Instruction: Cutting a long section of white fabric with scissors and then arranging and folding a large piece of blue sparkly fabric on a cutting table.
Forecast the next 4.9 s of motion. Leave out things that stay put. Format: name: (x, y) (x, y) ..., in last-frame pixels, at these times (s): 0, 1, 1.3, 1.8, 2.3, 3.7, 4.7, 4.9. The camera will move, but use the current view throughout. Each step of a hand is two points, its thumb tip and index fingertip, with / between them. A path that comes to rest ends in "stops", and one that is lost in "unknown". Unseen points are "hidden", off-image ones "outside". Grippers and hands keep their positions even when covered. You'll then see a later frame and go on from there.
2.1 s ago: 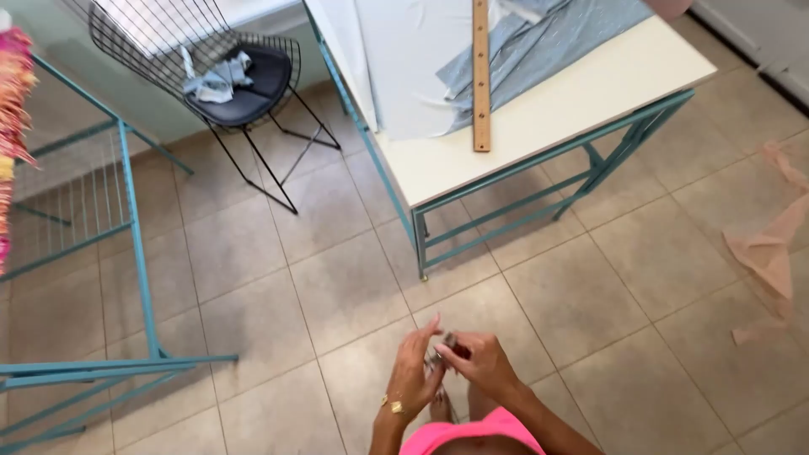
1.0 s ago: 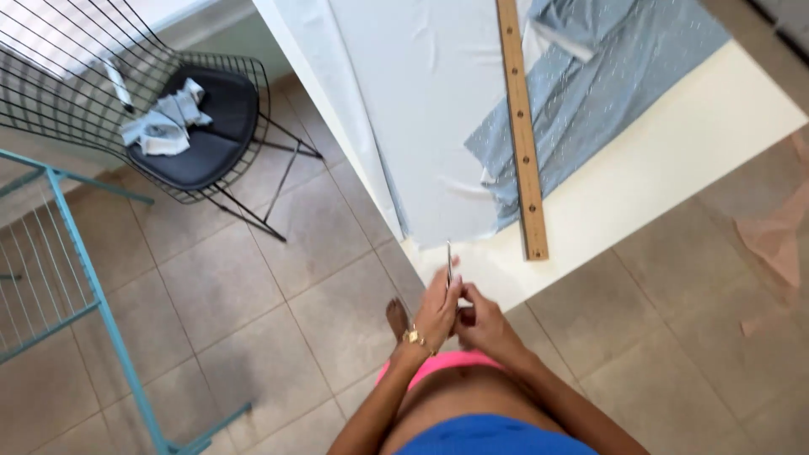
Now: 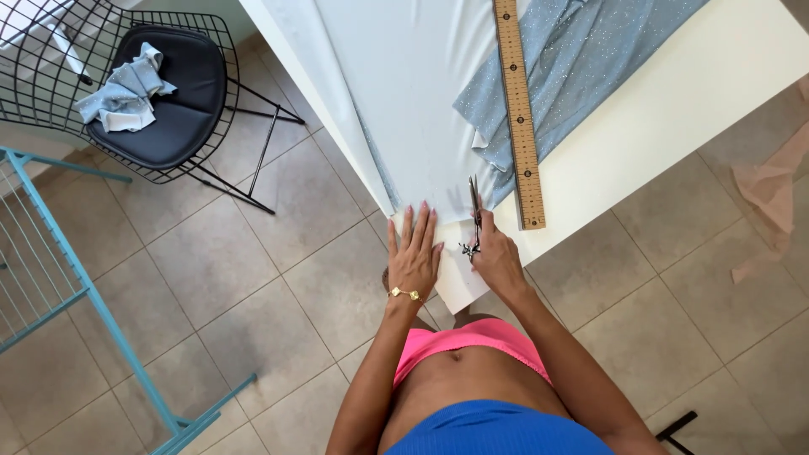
silver metal scissors: (477, 220) (446, 251) stops
left hand: (444, 243)/(436, 211) (428, 229)/(422, 214) (433, 221)/(431, 217) (433, 219)/(433, 220) (432, 219)/(433, 221) (425, 227)/(424, 218) (432, 219)/(430, 224) (432, 218)/(430, 223)
right hand: (474, 240)/(475, 218) (433, 266)/(436, 270) (428, 260)/(437, 273) (425, 257)/(440, 278) stops

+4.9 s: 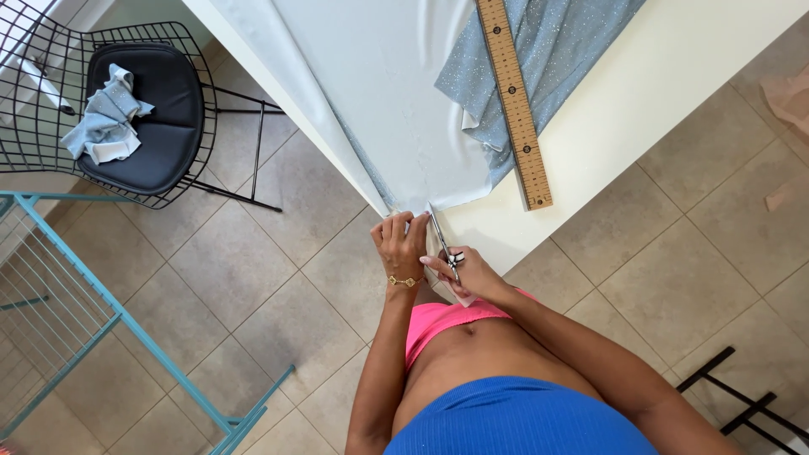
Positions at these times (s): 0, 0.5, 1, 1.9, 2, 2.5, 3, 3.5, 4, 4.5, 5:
silver metal scissors: (442, 241) (441, 233) (439, 227) (433, 217) (432, 213) (431, 206) (428, 199) (422, 192) (420, 183) (418, 176) (414, 165)
left hand: (428, 214)/(426, 219) (427, 215)/(426, 219) (426, 219)/(426, 221) (420, 224)/(423, 226) stops
right hand: (424, 260)/(440, 274) (419, 247)/(439, 266) (419, 238)/(439, 258) (410, 218)/(431, 242) (412, 216)/(430, 240) (406, 210)/(427, 233) (403, 203)/(424, 227) (400, 195)/(419, 219) (395, 188)/(415, 213) (393, 179)/(414, 204) (390, 167)/(410, 194)

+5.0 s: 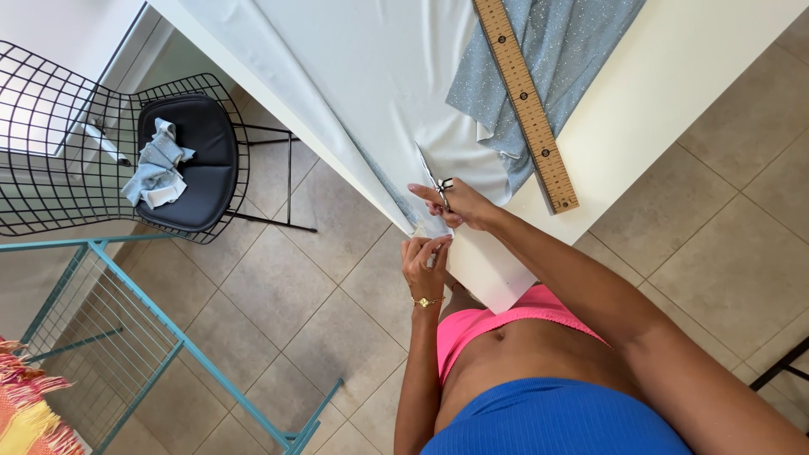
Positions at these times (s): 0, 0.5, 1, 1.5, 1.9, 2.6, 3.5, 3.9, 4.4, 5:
silver metal scissors: (434, 179) (430, 171) (425, 164) (421, 157) (419, 150) (414, 141) (404, 136) (411, 139) (409, 128) (416, 140)
left hand: (448, 240)/(448, 238) (447, 241)/(447, 239) (449, 242)/(448, 240) (449, 242)/(448, 240) (450, 242)/(448, 240) (450, 241)/(449, 240) (436, 234)/(440, 204) (434, 237)/(443, 202) (420, 217)/(442, 193) (420, 230)/(446, 206)
right hand: (410, 184)/(433, 207) (406, 175)/(429, 199) (401, 169)/(425, 192) (397, 161)/(422, 185) (392, 155)/(417, 180) (389, 147)/(415, 169) (388, 148)/(412, 170) (397, 145)/(412, 172) (391, 144)/(405, 159) (398, 156)/(410, 165)

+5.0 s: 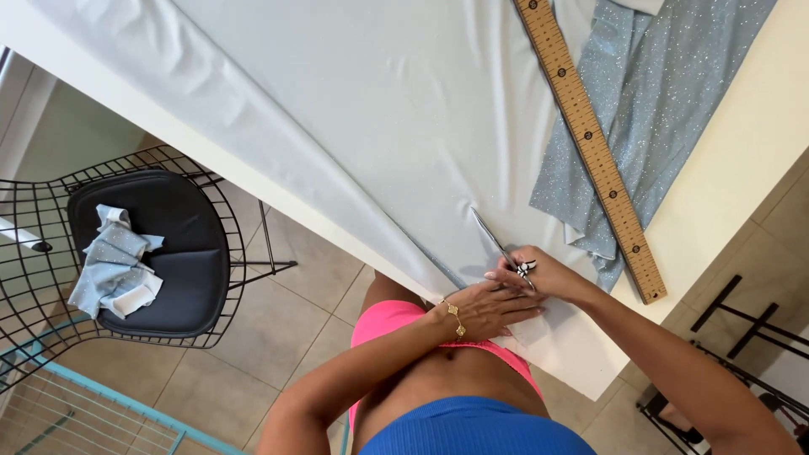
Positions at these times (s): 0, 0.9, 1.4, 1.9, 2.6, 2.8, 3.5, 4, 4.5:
silver metal scissors: (504, 252) (492, 235) (485, 225) (477, 216) (470, 201) (465, 194) (463, 189) (457, 180) (452, 172)
left hand: (511, 337)/(540, 313) (521, 342)/(544, 311) (523, 341)/(545, 310) (523, 342)/(545, 310) (525, 345)/(548, 310) (525, 346)/(547, 311) (528, 337)/(552, 301) (486, 275)/(507, 258) (483, 270)/(505, 257)
right hand: (488, 273)/(501, 280) (471, 253)/(493, 266) (464, 244)/(486, 256) (457, 233)/(479, 248) (446, 219)/(471, 234) (441, 212)/(467, 228) (440, 209)/(468, 222) (437, 203)/(461, 219) (429, 194)/(458, 210)

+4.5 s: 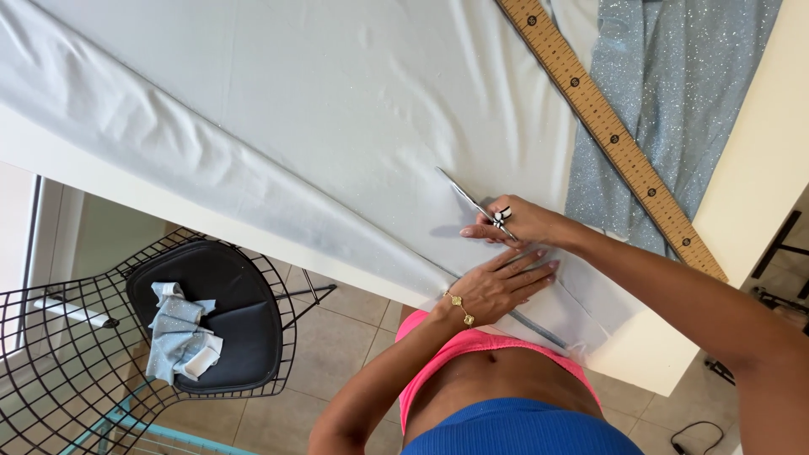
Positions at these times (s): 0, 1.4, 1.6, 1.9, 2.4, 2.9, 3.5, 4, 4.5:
silver metal scissors: (482, 210) (462, 188) (457, 184) (453, 182) (445, 174) (438, 167) (440, 162) (479, 199) (459, 170)
left hand: (531, 296)/(551, 279) (529, 297)/(552, 276) (529, 296)/(552, 277) (529, 296)/(552, 276) (528, 295)/(552, 277) (527, 294)/(551, 277) (529, 290)/(552, 273) (381, 207)/(381, 171) (439, 220)/(450, 181)
right hand: (463, 237)/(495, 246) (442, 213)/(472, 220) (435, 207)/(467, 216) (431, 208)/(462, 215) (423, 199)/(458, 208) (413, 192)/(448, 201) (419, 185)/(448, 190) (485, 239)/(469, 211) (453, 202)/(455, 186)

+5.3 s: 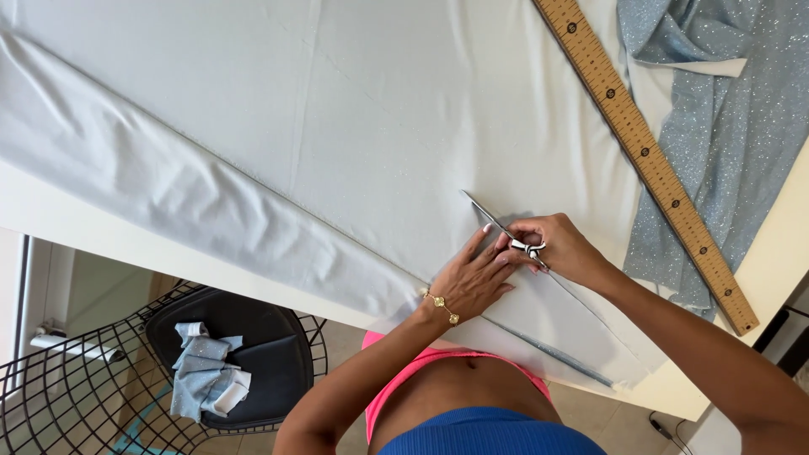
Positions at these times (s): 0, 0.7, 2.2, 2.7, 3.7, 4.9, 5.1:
silver metal scissors: (507, 233) (496, 222) (476, 201) (468, 192) (451, 178) (434, 168) (424, 161)
right hand: (498, 260)/(505, 251) (495, 247)/(502, 243) (468, 237)/(474, 224) (456, 229)/(465, 217) (447, 215)/(456, 203) (425, 201)/(435, 194) (418, 195)/(427, 187)

